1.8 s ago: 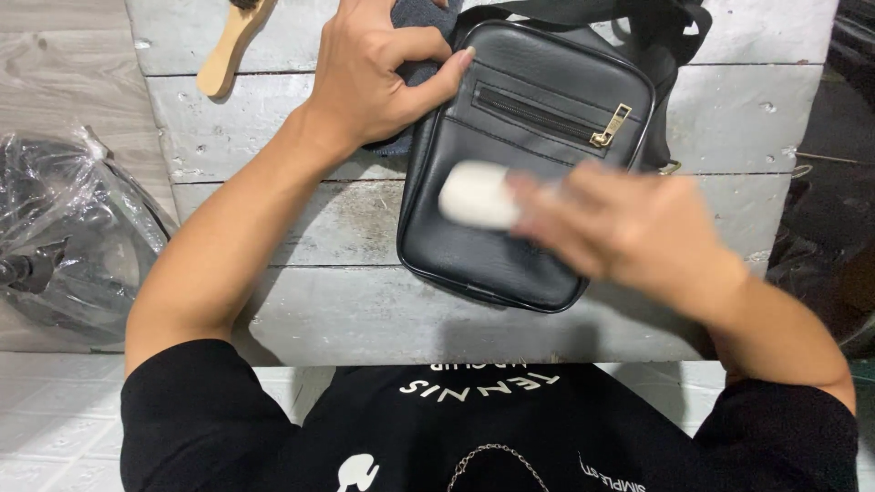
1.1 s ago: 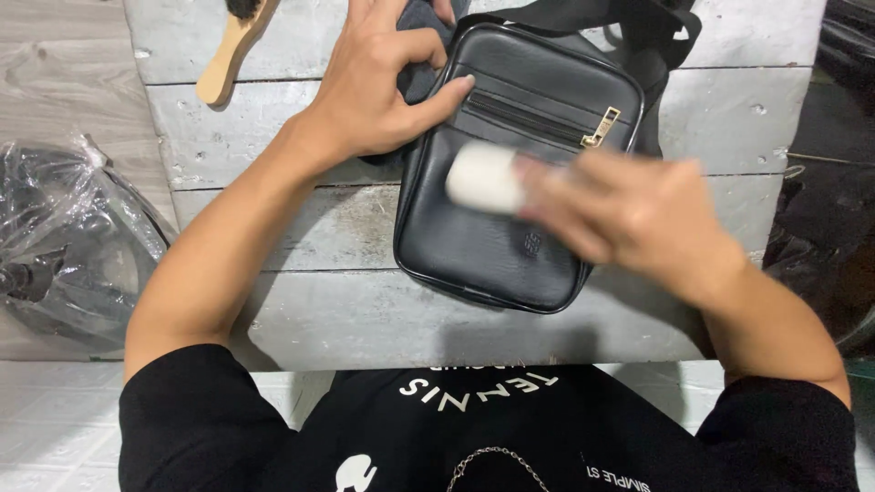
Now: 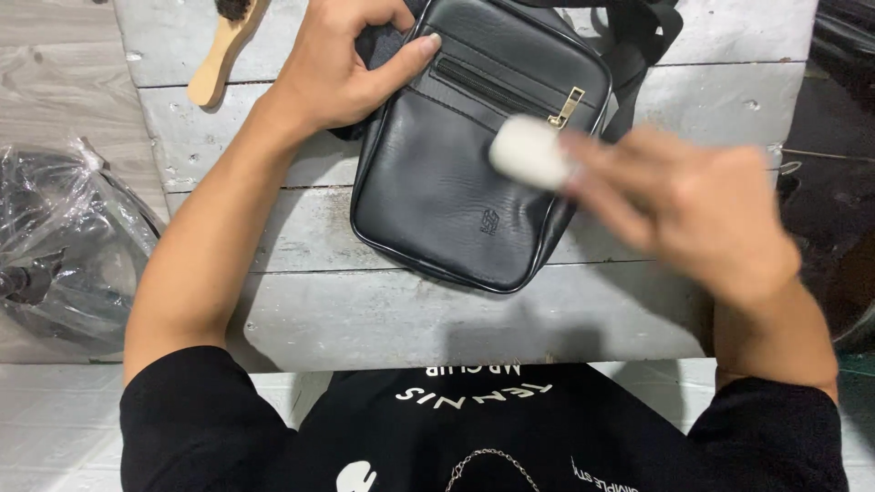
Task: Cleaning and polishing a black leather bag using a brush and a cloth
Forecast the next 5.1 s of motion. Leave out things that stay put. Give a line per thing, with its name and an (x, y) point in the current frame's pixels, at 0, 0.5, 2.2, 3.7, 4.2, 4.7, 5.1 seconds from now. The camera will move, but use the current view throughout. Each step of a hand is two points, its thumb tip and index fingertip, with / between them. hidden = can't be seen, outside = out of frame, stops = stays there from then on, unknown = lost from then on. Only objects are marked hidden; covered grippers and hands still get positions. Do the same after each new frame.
black leather bag: (479, 144) (480, 141) (483, 145) (483, 171) (487, 172) (486, 168) (497, 174)
white brush with grey grip: (563, 164) (529, 191) (571, 85) (539, 92) (598, 119) (626, 113) (610, 27)
dark grey cloth: (380, 52) (379, 51) hidden outside outside (393, 0) (577, 121)
right hand: (573, 193)/(562, 146) (544, 217)/(532, 174) (585, 104)/(608, 31) (540, 108)/(549, 61) (600, 142)/(603, 98) (620, 131)/(634, 80) (610, 54)/outside

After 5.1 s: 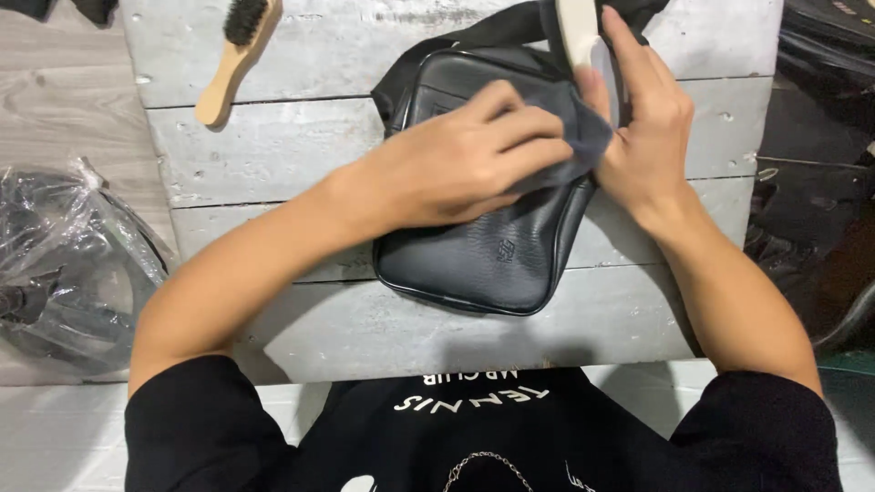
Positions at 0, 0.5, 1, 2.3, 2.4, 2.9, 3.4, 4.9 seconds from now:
black leather bag: (489, 184) (484, 188) (481, 179) (478, 183) (479, 180) (481, 186) (477, 185) (480, 139)
white brush with grey grip: (588, 49) (575, 51) (475, 236) (485, 148) (468, 243) (515, 104) (524, 124) (521, 136)
dark grey cloth: (561, 134) (445, 122) (389, 91) (377, 66) (379, 68) (485, 138) (395, 62) (386, 60)
left hand: (536, 175)/(557, 138) (428, 92)/(437, 62) (404, 94)/(398, 44) (410, 95)/(410, 64) (408, 91)/(408, 55) (437, 200)/(454, 163) (383, 115)/(393, 73) (418, 72)/(400, 26)
right hand: (589, 73)/(606, 16) (576, 77)/(590, 30) (490, 243)/(468, 207) (490, 183)/(474, 131) (486, 247)/(455, 196) (532, 146)/(528, 94) (528, 142)/(529, 92) (519, 177)/(508, 126)

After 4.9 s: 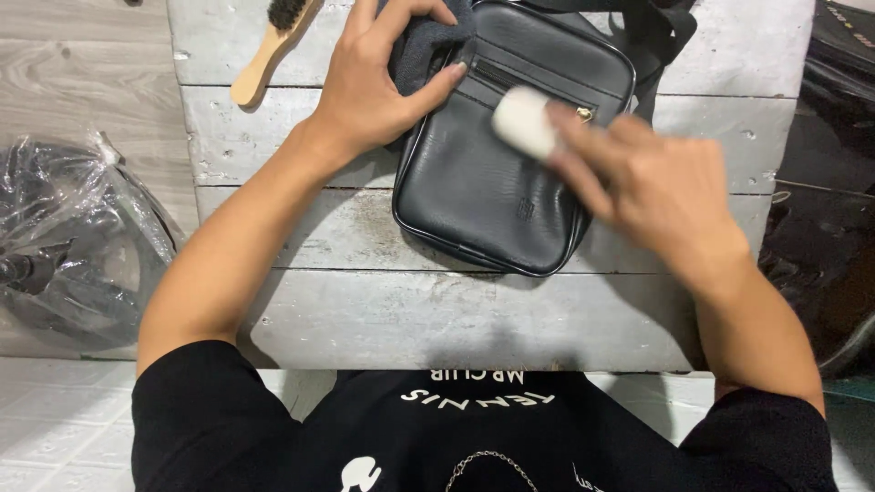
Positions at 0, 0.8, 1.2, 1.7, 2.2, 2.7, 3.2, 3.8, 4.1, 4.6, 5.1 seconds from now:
white brush with grey grip: (552, 139) (571, 116) (561, 118) (552, 237) (586, 147) (596, 105) (599, 105) (557, 239) (503, 235) (480, 223) (571, 156)
dark grey cloth: (427, 55) (494, 71) (532, 109) (487, 64) (485, 63) (570, 198) (500, 142) (495, 82) (492, 85) stops
left hand: (456, 69)/(445, 23) (465, 142)/(476, 115) (474, 159)/(493, 132) (465, 121)/(457, 93) (461, 126)/(458, 95) (520, 241)/(546, 218) (502, 155)/(508, 143) (493, 165)/(492, 94) stops
right hand: (547, 180)/(540, 129) (574, 141)/(587, 78) (559, 146)/(573, 81) (574, 249)/(543, 210) (587, 192)/(573, 143) (602, 129)/(608, 78) (598, 129)/(613, 73) (566, 260)/(537, 215) (513, 263)/(492, 208) (492, 249)/(473, 198) (575, 187)/(575, 131)

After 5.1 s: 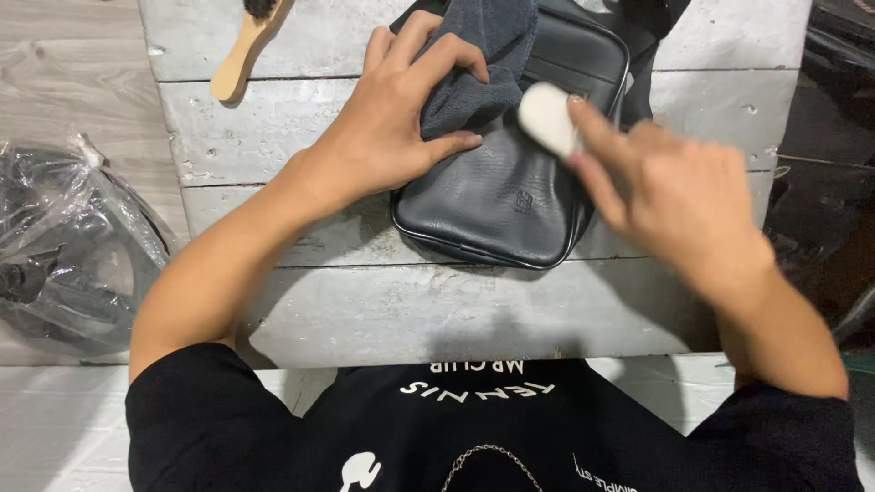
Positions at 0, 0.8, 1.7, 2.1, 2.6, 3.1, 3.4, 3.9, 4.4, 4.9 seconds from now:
white brush with grey grip: (569, 139) (597, 81) (597, 77) (597, 77) (601, 78) (506, 215) (491, 170) (485, 168) (489, 119) (594, 61)
dark grey cloth: (479, 66) (543, 202) (550, 179) (503, 100) (503, 59) (422, 37) (423, 33) (425, 31) (424, 28) (525, 129)
left hand: (484, 147)/(479, 81) (526, 243)/(542, 217) (515, 224)/(525, 193) (465, 164)/(473, 114) (476, 110)/(473, 92) (448, 50)/outside (447, 57)/(418, 6) (443, 56)/(417, 5) (437, 48)/(417, 4) (508, 199)/(504, 167)
right hand: (573, 172)/(572, 112) (599, 101)/(610, 46) (596, 100)/(610, 39) (596, 103)/(610, 42) (599, 105)/(613, 44) (513, 231)/(494, 181) (501, 188)/(475, 130) (494, 184)/(471, 132) (499, 142)/(481, 84) (592, 88)/(604, 26)

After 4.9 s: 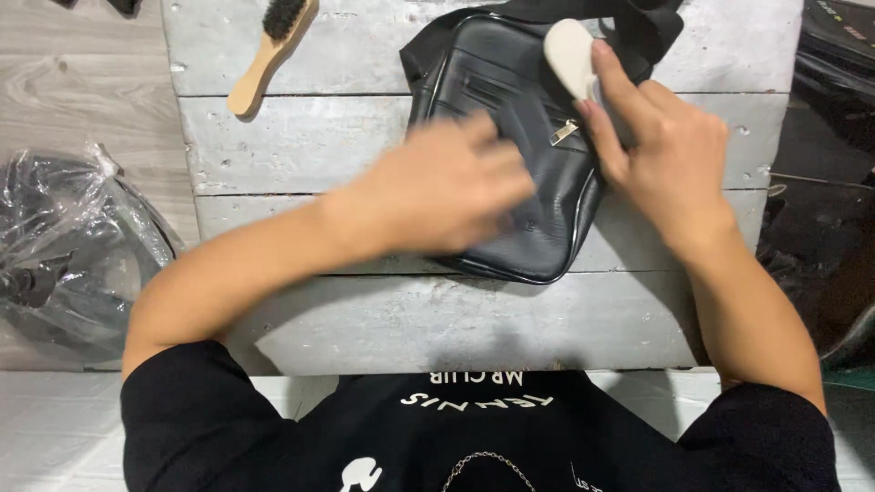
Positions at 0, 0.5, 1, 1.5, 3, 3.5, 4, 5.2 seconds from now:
white brush with grey grip: (588, 82) (589, 81) (589, 84) (594, 84) (517, 132) (573, 96) (568, 171) (574, 205)
dark grey cloth: (522, 144) (571, 198) (486, 120) (461, 100) (401, 86) stops
left hand: (506, 209)/(502, 179) (541, 235)/(553, 207) (493, 153)/(503, 148) (457, 143)/(460, 104) (443, 112)/(405, 60) (445, 111)/(405, 64) (443, 112)/(406, 63) (462, 149)/(409, 52)
right hand: (587, 106)/(597, 50) (589, 107)/(602, 46) (588, 109)/(602, 48) (591, 109)/(603, 47) (526, 147)/(519, 85) (563, 134)/(553, 81) (581, 180)/(566, 125) (582, 230)/(560, 174)

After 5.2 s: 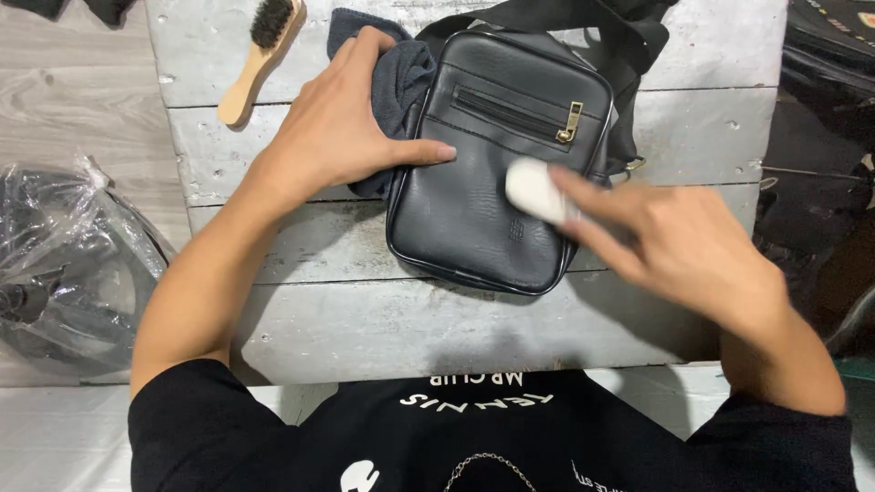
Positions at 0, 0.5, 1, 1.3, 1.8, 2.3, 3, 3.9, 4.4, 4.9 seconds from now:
black leather bag: (498, 164) (500, 160) (502, 163) (500, 166) (499, 166) (495, 141) stops
white brush with grey grip: (566, 206) (548, 260) (476, 253) (485, 209) (490, 175) (499, 219) (443, 193) (557, 167) (736, 122) (758, 121)
dark grey cloth: (391, 90) (399, 91) (403, 90) (400, 89) (399, 90) (412, 53) (417, 57) (431, 66) (360, 109) (328, 119)
left hand: (453, 154)/(396, 59) (450, 148)/(399, 65) (451, 155)/(406, 62) (441, 140)/(404, 64) (437, 134)/(405, 65) (436, 85)/(413, 14) (434, 86)/(411, 20) (414, 99)/(437, 46) (378, 178)/(372, 93) (214, 109)/(187, 103)
right hand: (574, 230)/(551, 175) (560, 267)/(531, 211) (485, 264)/(454, 211) (494, 225)/(471, 169) (488, 207)/(476, 152) (508, 236)/(478, 184) (455, 224)/(431, 171) (570, 181)/(570, 120) (705, 145)/(751, 150) (720, 146)/(760, 148)

